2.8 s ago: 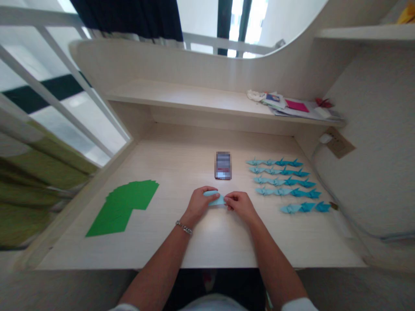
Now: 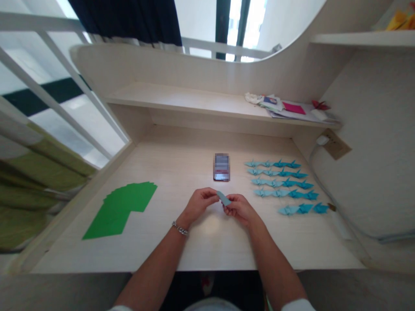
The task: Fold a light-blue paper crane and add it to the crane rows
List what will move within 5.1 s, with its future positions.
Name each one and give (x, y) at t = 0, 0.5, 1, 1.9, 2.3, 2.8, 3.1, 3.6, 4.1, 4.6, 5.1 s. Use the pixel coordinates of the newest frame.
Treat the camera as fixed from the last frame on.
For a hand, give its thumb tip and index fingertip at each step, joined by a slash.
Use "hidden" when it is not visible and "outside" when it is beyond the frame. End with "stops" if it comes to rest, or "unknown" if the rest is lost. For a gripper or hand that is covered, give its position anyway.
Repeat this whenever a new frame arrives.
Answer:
light-blue origami paper: (224, 199) (222, 198) (219, 200) (217, 205) (216, 204) (215, 204) (215, 205) (215, 205) (215, 203) (216, 199) (216, 199)
right hand: (224, 204)/(223, 205) (226, 194)/(226, 196) (225, 197)/(223, 196) (220, 201)/(219, 198) (220, 199)/(219, 197) (219, 200)/(218, 197) (219, 199)/(217, 197) (218, 198)/(217, 198) (221, 200)/(219, 197) (221, 200)/(221, 194) (222, 197)/(222, 195)

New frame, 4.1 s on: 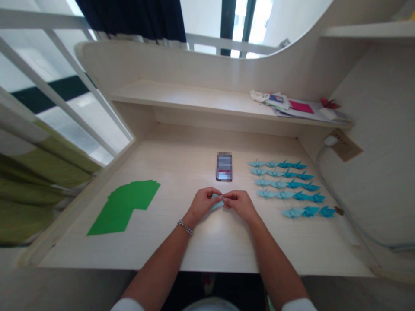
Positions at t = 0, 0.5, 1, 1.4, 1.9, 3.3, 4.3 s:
right hand: (223, 200)/(221, 198) (223, 200)/(224, 194) (225, 197)/(224, 195) (227, 195)/(225, 193) (224, 198)/(223, 197) (224, 199)/(224, 201) (231, 203)/(229, 205)

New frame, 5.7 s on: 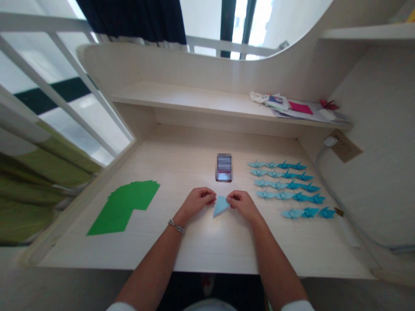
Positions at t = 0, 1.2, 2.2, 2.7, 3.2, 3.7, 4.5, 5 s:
light-blue origami paper: (220, 205) (222, 196) (224, 189) stops
left hand: (215, 197)/(217, 198) (221, 191)/(221, 189) (225, 198)/(222, 190) stops
right hand: (227, 200)/(227, 203) (225, 195)/(227, 189) (226, 193)/(226, 188) stops

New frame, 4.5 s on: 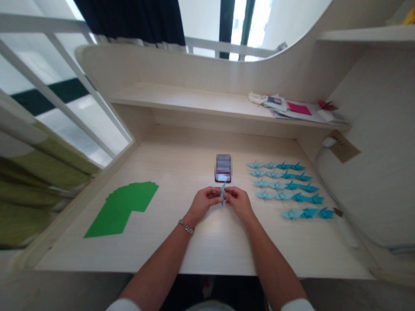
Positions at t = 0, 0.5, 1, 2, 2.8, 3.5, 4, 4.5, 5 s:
left hand: (222, 200)/(221, 193) (222, 200)/(221, 192) (222, 200)/(221, 193) (223, 197)/(221, 188) (217, 191)/(217, 188) (220, 193)/(219, 190) (220, 194)/(219, 192) (219, 194)/(218, 190) (218, 191)/(215, 187)

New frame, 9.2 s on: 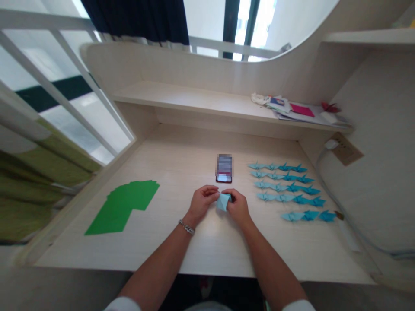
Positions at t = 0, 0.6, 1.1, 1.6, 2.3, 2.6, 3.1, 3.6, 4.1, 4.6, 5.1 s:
light-blue origami paper: (222, 201) (220, 192) (224, 193) (223, 195) (224, 199) (225, 199) (225, 204) (222, 203) (222, 195) stops
left hand: (219, 196)/(218, 189) (216, 189)/(212, 184) (223, 197)/(222, 194) (226, 202)/(223, 197) (222, 194)/(223, 193) (223, 195)/(224, 195) (225, 199)/(224, 199) (223, 194)/(223, 196) (220, 191)/(219, 192) (219, 190)/(219, 191) (223, 194)/(223, 192)
right hand: (224, 200)/(222, 194) (227, 192)/(227, 188) (229, 192)/(233, 183) (228, 191)/(227, 188) (227, 192)/(226, 188) (227, 192)/(226, 189) (226, 194)/(224, 194) (223, 196)/(225, 193) (220, 198)/(223, 194) (223, 193)/(225, 199) (225, 191)/(225, 197)

